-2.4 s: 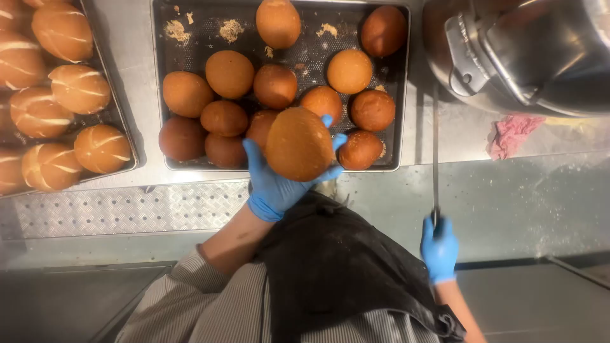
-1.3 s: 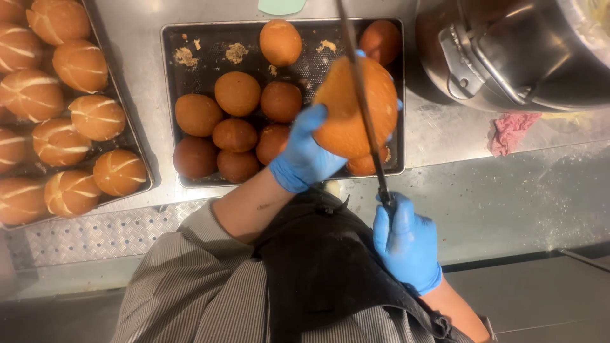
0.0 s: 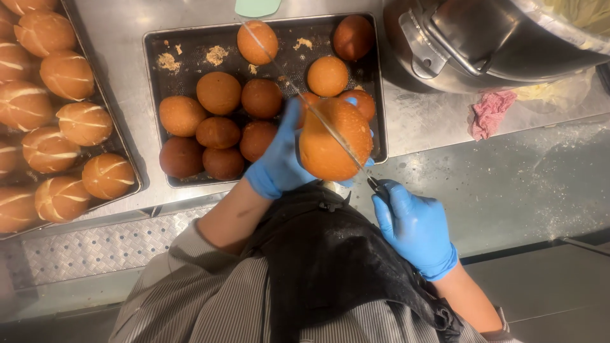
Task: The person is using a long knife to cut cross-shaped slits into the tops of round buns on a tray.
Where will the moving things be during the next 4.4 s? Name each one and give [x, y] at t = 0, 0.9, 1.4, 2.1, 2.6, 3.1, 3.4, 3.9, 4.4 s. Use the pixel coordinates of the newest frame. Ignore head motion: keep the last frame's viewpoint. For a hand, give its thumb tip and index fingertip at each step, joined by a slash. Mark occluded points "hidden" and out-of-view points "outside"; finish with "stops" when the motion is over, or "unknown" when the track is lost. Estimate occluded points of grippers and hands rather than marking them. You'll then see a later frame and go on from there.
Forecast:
long serrated knife: [319, 116] [343, 112] [320, 87] [321, 100] [372, 107] [351, 114] [360, 113] [375, 110] [374, 95]
golden round bun: [335, 139] [346, 137] [335, 120] [337, 135] [327, 133] [346, 127] [343, 120] [363, 129] [378, 134]
left hand: [292, 110]/[346, 111] [304, 121]/[351, 94] [295, 108]/[343, 88] [278, 113]/[345, 95] [289, 112]/[337, 92] [306, 128]/[337, 89] [306, 121]/[331, 84] [331, 129]/[355, 96] [340, 125]/[363, 98]
right hand: [377, 201]/[384, 189] [379, 214]/[382, 204] [377, 219]/[382, 209] [374, 212]/[373, 206] [400, 215]/[403, 204] [385, 225]/[389, 212] [388, 221]/[394, 212] [389, 223]/[394, 214] [384, 211]/[390, 206]

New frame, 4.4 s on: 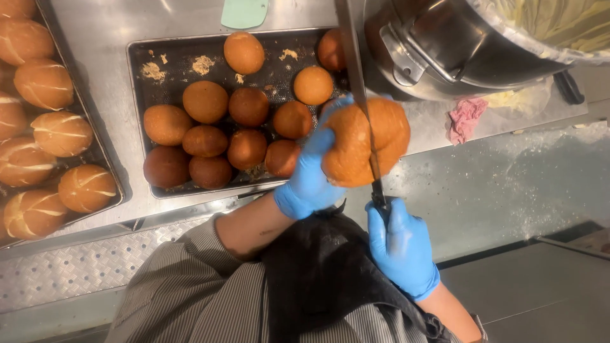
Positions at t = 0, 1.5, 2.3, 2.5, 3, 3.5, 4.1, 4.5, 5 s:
long serrated knife: [360, 100] [293, 111] [323, 105] [326, 109] [328, 112] [281, 112] [271, 113] [260, 105] [255, 103]
golden round bun: [366, 140] [241, 102] [169, 77] stops
golden round bun: [244, 52] [244, 52] [238, 51] [266, 65] [269, 73] stops
golden round bun: [206, 102] [206, 102] [206, 102] [206, 102] [214, 106] [216, 122] [207, 122] [213, 134] [234, 142]
left hand: [327, 130]/[350, 104] [216, 96]/[218, 84] [255, 56]/[244, 45] [278, 85]/[270, 59] [225, 119]/[216, 93] [212, 105]/[280, 81] [213, 128]/[261, 83] [226, 139]/[270, 96] [253, 164]/[254, 116]
right hand: [371, 216]/[377, 210] [342, 201]/[348, 186] [345, 201]/[353, 194] [345, 200]/[352, 192] [356, 203]/[362, 195] [329, 212]/[336, 202] [322, 205]/[331, 202] [314, 205]/[326, 202] [311, 200]/[317, 188]

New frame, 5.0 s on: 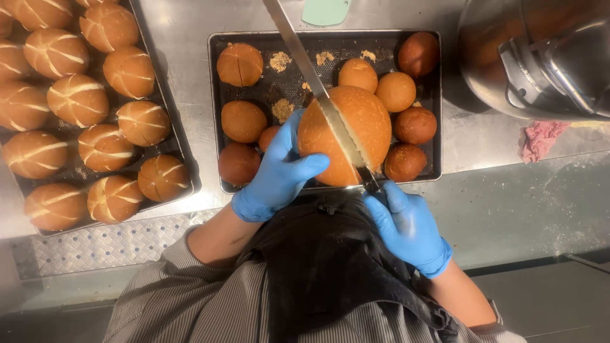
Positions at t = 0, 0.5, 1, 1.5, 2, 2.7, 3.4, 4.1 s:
long serrated knife: [324, 100] [347, 107] [325, 111] [324, 82] [321, 129] [367, 103] [362, 96] [341, 69]
golden round bun: [344, 134] [311, 132] [308, 131] hidden [355, 135] [363, 126] [383, 129] [366, 127]
left hand: [325, 158]/[324, 112] [289, 112]/[334, 86] [281, 120]/[334, 91] [310, 135]/[350, 100] [266, 104]/[339, 89] [309, 107]/[342, 81] [325, 111]/[359, 89] [315, 97]/[359, 73]
right hand: [367, 201]/[374, 190] [377, 219]/[383, 210] [372, 222]/[384, 222] [364, 215]/[373, 209] [371, 210]/[385, 203] [388, 215]/[389, 201] [370, 200]/[382, 194] [369, 218]/[377, 216]

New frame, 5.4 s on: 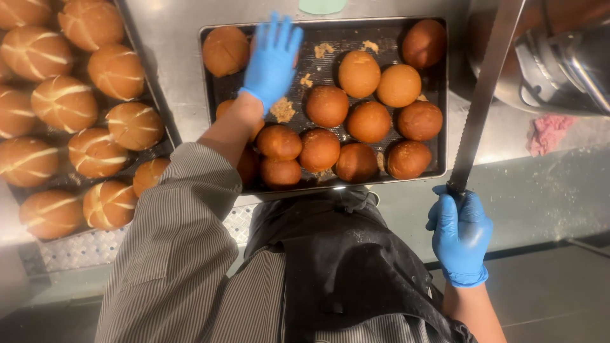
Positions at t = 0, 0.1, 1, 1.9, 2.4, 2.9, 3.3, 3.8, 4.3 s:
long serrated knife: [483, 95] [477, 94] [433, 92] [387, 106] [366, 108] [356, 96] [355, 97] [351, 149] [374, 102]
golden round bun: [267, 50] [289, 59] stops
dark brown round bun: [327, 106] [327, 106] [285, 110] [379, 146] [388, 131] [390, 154] [383, 149] [361, 148] [391, 152]
left hand: [296, 75]/[302, 36] [326, 84]/[326, 55] [243, 112]/[290, 74] [357, 160]/[402, 103] [359, 148]/[407, 93] [369, 162]/[405, 99] [373, 171]/[365, 126] [333, 118]/[380, 113] [359, 141]/[405, 110]
right hand: [446, 197]/[438, 193] [442, 195]/[434, 191] [467, 158]/[471, 151] [407, 231]/[415, 217] [401, 231]/[408, 222] [383, 225]/[391, 216] [391, 208]/[402, 202] [400, 229]/[410, 219] [396, 221]/[407, 218]

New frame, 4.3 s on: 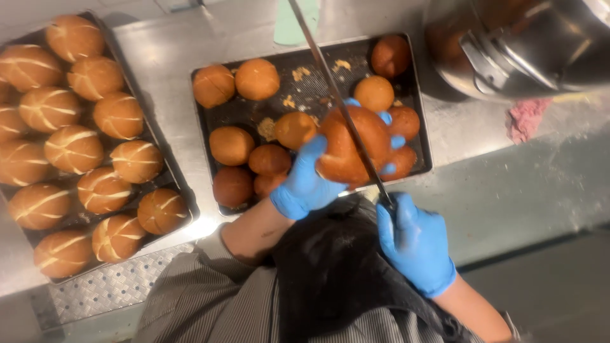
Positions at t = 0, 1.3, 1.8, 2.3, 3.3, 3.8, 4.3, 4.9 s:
long serrated knife: [341, 105] [289, 125] [345, 94] [323, 105] [323, 84] [392, 89] [399, 100] [384, 86]
dark brown round bun: [353, 144] [310, 165] [290, 151] [297, 142] [329, 123] [301, 76] [297, 66] [297, 66]
golden round bun: [374, 93] [374, 93] [374, 93] [374, 93] [374, 93] [374, 93] [356, 79] [338, 63]
left hand: [316, 136]/[363, 105] [265, 109]/[338, 105] [285, 114]/[332, 83] [283, 113]/[331, 79] [332, 123]/[327, 94] [324, 87]/[312, 51] [363, 93]/[346, 75] [314, 85]/[342, 78]
right hand: [380, 212]/[390, 207] [386, 210]/[398, 196] [385, 216]/[385, 206] [377, 217]/[386, 215] [369, 191]/[377, 185] [412, 187]/[412, 191] [412, 195]/[418, 202] [407, 196]/[405, 192]

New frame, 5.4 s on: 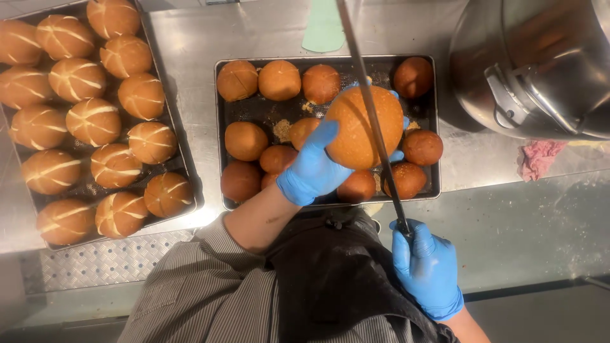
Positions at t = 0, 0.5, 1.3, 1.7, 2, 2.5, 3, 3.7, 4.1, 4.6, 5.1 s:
long serrated knife: [372, 112] [354, 121] [350, 112] [333, 106] [360, 174] [377, 149] [430, 154] [397, 113] [397, 123] [379, 112] [376, 112]
golden round bun: [363, 127] [370, 135] [383, 145] [382, 155] [396, 154] [547, 216] [481, 162] [470, 147] [478, 149] [475, 162] [464, 170]
left hand: [332, 120]/[367, 97] [323, 134]/[363, 111] [353, 173]/[358, 131] [334, 183]/[352, 144] [330, 178]/[335, 146] [357, 131]/[403, 162] [367, 124]/[400, 134] [370, 124]/[407, 120] [377, 133]/[412, 116] [369, 138]/[408, 122] [374, 143]/[411, 132]
right hand: [396, 234]/[398, 224] [388, 230]/[394, 228] [388, 219]/[396, 218] [385, 236]/[389, 240] [389, 216]/[398, 209] [419, 244]/[422, 240] [434, 254]/[437, 243] [418, 245]/[423, 237] [408, 252]/[414, 248] [405, 243]/[413, 238] [402, 229]/[412, 229]

